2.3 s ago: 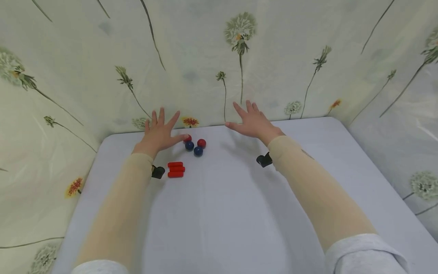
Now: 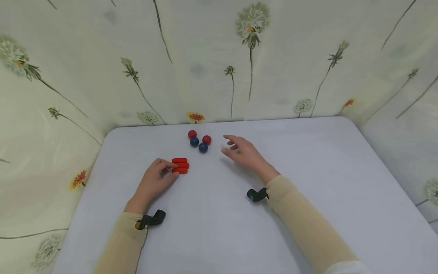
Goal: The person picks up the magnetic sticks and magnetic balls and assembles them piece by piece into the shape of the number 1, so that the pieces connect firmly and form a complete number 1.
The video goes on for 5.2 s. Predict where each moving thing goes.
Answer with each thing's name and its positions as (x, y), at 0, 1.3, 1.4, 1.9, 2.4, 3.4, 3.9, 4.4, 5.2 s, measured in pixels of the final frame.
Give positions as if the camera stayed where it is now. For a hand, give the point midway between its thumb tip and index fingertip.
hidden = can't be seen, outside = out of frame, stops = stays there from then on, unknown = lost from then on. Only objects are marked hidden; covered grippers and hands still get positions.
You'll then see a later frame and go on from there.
blue magnetic ball: (203, 148) (202, 148) (202, 149) (199, 151) (210, 153) (228, 147) (229, 145) stops
red magnetic stick: (180, 170) (179, 171) (180, 171) (180, 171) (180, 171) (180, 171) (179, 171) (180, 174) (209, 165)
left hand: (187, 169) (186, 170) (186, 170) (187, 170) (187, 170) (186, 170) (186, 172) (189, 174) (217, 165)
right hand: (231, 143) (210, 149) (209, 149) (206, 152) (216, 154) (235, 145) (237, 145) stops

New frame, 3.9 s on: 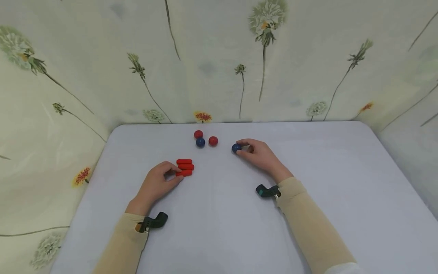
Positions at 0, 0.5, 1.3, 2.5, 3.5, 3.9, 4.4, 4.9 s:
red magnetic stick: (184, 173) (185, 176) (215, 168) (232, 153) (232, 152) (232, 153) (234, 155) (235, 155)
left hand: (191, 174) (194, 176) (223, 168) (240, 154) (240, 153) (240, 154) (242, 155) (242, 157)

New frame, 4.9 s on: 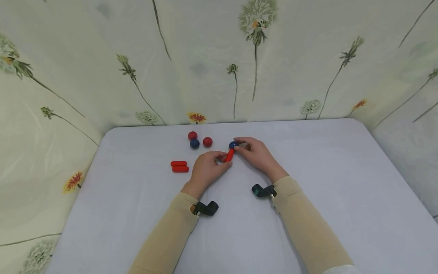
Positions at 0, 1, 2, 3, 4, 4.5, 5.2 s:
blue magnetic ball: (194, 143) (194, 143) (194, 143) (194, 143) (196, 147) (196, 148) (203, 156)
left hand: (237, 158) (237, 158) (210, 152) (203, 143) (206, 146) (207, 148) (215, 156)

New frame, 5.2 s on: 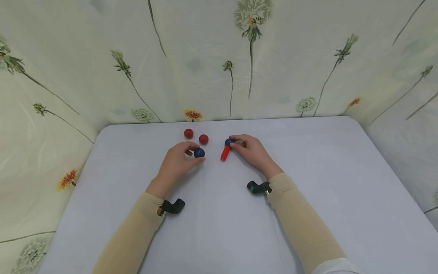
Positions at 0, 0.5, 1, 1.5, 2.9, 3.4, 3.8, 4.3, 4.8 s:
blue magnetic ball: (199, 153) (204, 163) (209, 169) (215, 170) (218, 162) stops
left hand: (210, 154) (216, 163) (219, 168) (226, 169) (229, 163) (228, 162) (228, 163) (226, 162) (205, 167)

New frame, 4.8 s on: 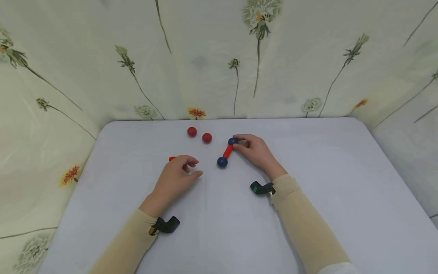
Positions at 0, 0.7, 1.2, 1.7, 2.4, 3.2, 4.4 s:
red magnetic stick: (179, 165) (179, 165) (179, 165) (180, 167) (181, 169) (188, 170) (210, 172)
left hand: (208, 167) (190, 164) (189, 165) (190, 167) (192, 170) (198, 171) (219, 172)

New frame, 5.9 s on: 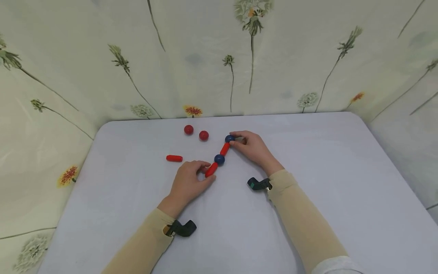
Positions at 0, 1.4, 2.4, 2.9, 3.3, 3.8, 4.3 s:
right hand: (238, 139) (240, 139) (232, 155) stops

